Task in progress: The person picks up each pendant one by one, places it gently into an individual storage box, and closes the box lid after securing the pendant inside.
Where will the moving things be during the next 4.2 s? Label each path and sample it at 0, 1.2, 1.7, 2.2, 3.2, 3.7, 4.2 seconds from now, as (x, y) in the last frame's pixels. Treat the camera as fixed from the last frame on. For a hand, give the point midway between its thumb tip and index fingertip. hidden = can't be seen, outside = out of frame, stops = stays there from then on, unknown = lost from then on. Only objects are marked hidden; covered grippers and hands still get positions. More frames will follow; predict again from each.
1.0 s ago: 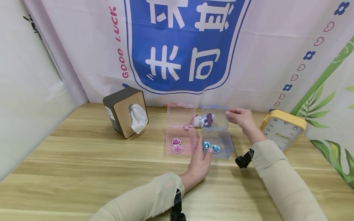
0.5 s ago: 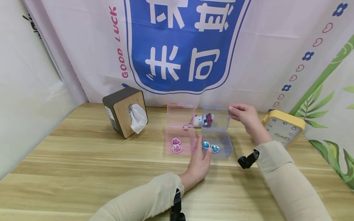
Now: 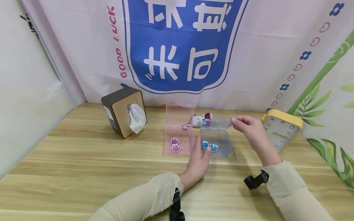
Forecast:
left hand: (200, 140) (203, 139) (202, 140) (204, 142) (171, 135) (161, 140) (162, 142)
right hand: (227, 120) (223, 139) (223, 140) (224, 140) (205, 114) (189, 109) (186, 107)

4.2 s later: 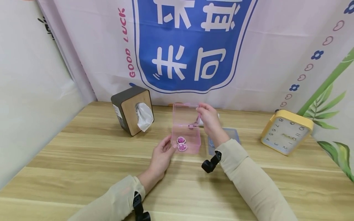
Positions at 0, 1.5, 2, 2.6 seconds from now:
left hand: (169, 140) (167, 137) (170, 133) (172, 136)
right hand: (192, 106) (192, 132) (192, 136) (191, 138)

